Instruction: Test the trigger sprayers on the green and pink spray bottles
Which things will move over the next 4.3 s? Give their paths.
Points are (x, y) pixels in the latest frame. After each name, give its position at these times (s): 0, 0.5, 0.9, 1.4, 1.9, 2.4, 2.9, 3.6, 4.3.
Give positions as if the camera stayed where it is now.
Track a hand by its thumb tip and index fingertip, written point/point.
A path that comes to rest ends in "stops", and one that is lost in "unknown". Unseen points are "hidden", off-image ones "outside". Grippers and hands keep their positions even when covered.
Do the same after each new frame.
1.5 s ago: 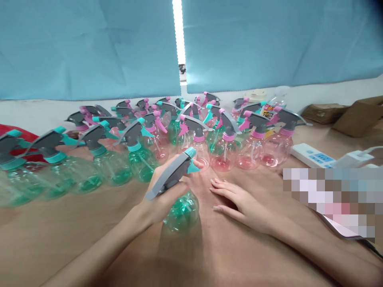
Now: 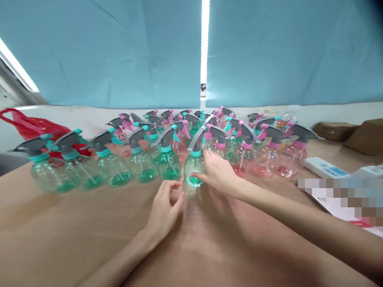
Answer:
green spray bottle with grey and teal trigger: (195, 160) (193, 154) (193, 150) stops
pink spray bottle with grey and pink trigger: (220, 148) (220, 148) (220, 148) (219, 150) (220, 162) (225, 184) (219, 193) (216, 193) (220, 188)
left hand: (181, 192)/(181, 188) (185, 198)/(188, 197) (186, 198)/(187, 197) (186, 194)/(186, 196) (207, 183)/(204, 178) (239, 165)/(233, 148) (226, 178)/(232, 166) (223, 180)/(230, 169) (226, 177)/(237, 161)
right hand: (192, 172)/(199, 157) (189, 164)/(198, 154) (200, 163)/(205, 154) (213, 158)/(220, 141) (213, 168)/(223, 155) (221, 197)/(224, 173) (238, 215)/(236, 194) (244, 208)/(236, 196) (245, 208)/(237, 198)

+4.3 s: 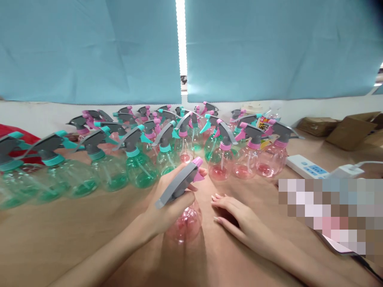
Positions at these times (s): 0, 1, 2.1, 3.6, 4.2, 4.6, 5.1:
pink spray bottle with grey and pink trigger: (183, 206) (190, 199) hidden (189, 201) stops
left hand: (191, 193)/(205, 171) (195, 188)/(204, 162) unknown

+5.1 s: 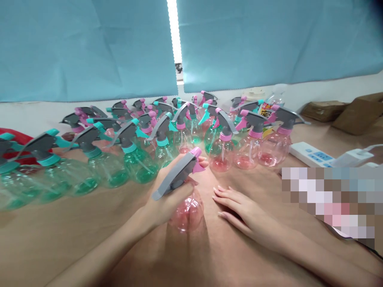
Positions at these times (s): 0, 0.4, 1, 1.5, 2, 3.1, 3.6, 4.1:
left hand: (193, 184)/(202, 158) (192, 182)/(206, 161) (189, 184)/(196, 179) (191, 184)/(202, 162) (192, 182)/(204, 159) (191, 186)/(204, 158) (192, 191)/(204, 180) (193, 189)/(207, 169)

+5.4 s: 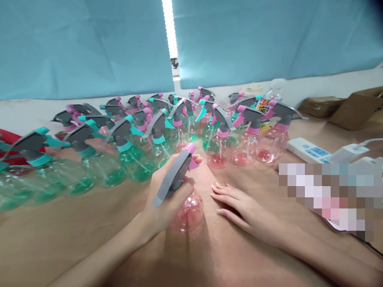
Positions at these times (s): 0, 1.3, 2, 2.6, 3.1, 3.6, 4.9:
pink spray bottle with grey and pink trigger: (185, 194) (185, 197) (187, 204) (190, 155) (189, 146) (190, 141) (190, 141)
pink spray bottle with grey and pink trigger: (221, 142) (221, 142) (221, 142) (221, 142) (221, 142) (221, 142) (236, 195)
left hand: (190, 181)/(198, 158) (191, 179)/(197, 164) (204, 178)/(200, 149) (181, 213)/(185, 196) (183, 212)/(186, 198) (188, 207)/(192, 197) (254, 186)/(241, 150)
right hand: (221, 214)/(210, 199) (221, 213)/(210, 197) (175, 242)/(183, 187) (186, 167)/(195, 157) (185, 153)/(197, 140) (225, 156)/(229, 144) (217, 211)/(219, 178)

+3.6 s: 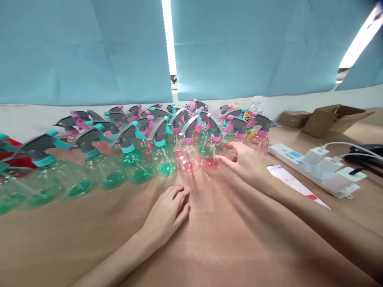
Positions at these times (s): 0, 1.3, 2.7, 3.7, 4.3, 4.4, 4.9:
pink spray bottle with grey and pink trigger: (213, 146) (229, 181) (199, 181) (206, 177) stops
left hand: (188, 204)/(190, 196) (242, 174)/(231, 148) (204, 173)/(213, 161) (210, 174)/(216, 162) (209, 172)/(213, 172) (207, 171)/(209, 171) (209, 176)/(215, 172)
right hand: (219, 156)/(222, 146) (214, 199)/(215, 172) (228, 171)/(219, 183) (218, 183)/(212, 186) (213, 192)/(209, 179) (213, 193)/(209, 179) (211, 196)/(208, 179)

